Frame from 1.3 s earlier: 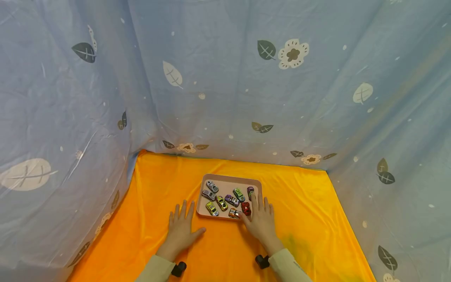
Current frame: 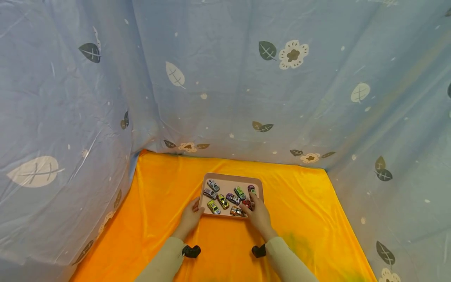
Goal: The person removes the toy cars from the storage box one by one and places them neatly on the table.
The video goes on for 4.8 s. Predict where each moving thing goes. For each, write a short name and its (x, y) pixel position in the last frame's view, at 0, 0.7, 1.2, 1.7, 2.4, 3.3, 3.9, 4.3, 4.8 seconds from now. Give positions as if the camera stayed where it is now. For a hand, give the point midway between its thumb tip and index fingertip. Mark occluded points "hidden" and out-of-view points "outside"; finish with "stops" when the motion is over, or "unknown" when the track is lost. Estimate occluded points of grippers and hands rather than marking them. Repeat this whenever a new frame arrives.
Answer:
red toy car: (247, 205) (248, 205) (248, 205) (248, 204) (252, 203) (276, 193) stops
right hand: (246, 200) (247, 203) (247, 203) (247, 204) (250, 201) (277, 191) stops

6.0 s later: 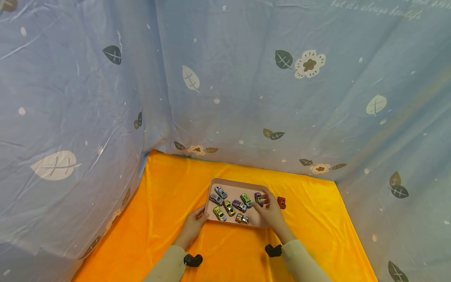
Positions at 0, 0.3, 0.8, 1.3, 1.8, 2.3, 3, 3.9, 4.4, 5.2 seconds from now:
white and orange toy car: (242, 219) (242, 219) (242, 219) (242, 219) (242, 219) (243, 217) (259, 205) (285, 201) (290, 202) (289, 202)
right hand: (258, 197) (252, 202) (245, 211) (244, 216) (242, 220) (244, 220) (257, 207) (288, 200) (296, 201) (294, 202)

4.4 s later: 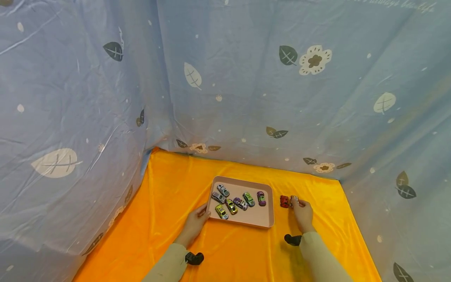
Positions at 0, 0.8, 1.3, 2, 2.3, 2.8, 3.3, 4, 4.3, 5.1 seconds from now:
green toy car: (249, 200) (249, 200) (249, 200) (249, 200) (249, 200) (249, 200) (248, 199) (248, 198) (248, 198) (268, 192)
right hand: (299, 201) (297, 201) (297, 202) (284, 193) (273, 193) (256, 194) (253, 196) (250, 200) (250, 200) (270, 194)

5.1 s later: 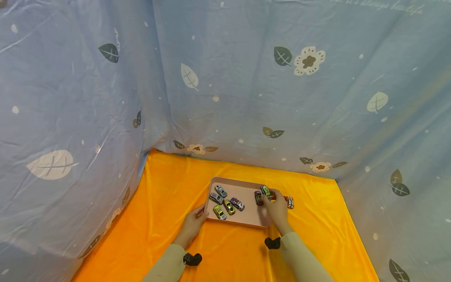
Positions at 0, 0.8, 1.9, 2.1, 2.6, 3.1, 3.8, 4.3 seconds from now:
green toy car: (266, 191) (292, 199) (300, 202) (299, 202) (297, 204) stops
right hand: (267, 193) (294, 200) (304, 206) (303, 205) (303, 205) (294, 195) (265, 195) (250, 201)

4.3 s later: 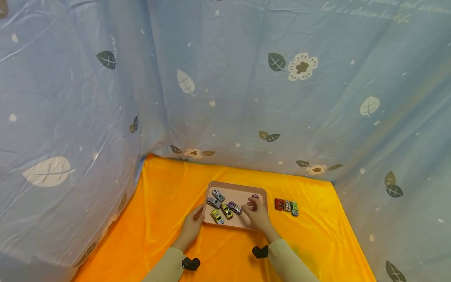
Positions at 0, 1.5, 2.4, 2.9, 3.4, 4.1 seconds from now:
purple and white toy car: (235, 208) (235, 208) (236, 207) (257, 199) (284, 197) (306, 207)
right hand: (247, 204) (238, 213) (239, 212) (260, 203) (287, 202) (311, 213)

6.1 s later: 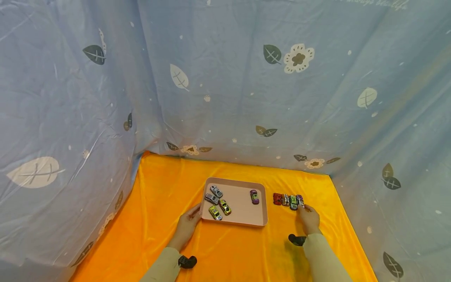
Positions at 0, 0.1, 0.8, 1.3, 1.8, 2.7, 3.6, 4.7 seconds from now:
right hand: (305, 207) (305, 207) (305, 207) (305, 207) (306, 208) (274, 194) (257, 196) (254, 200)

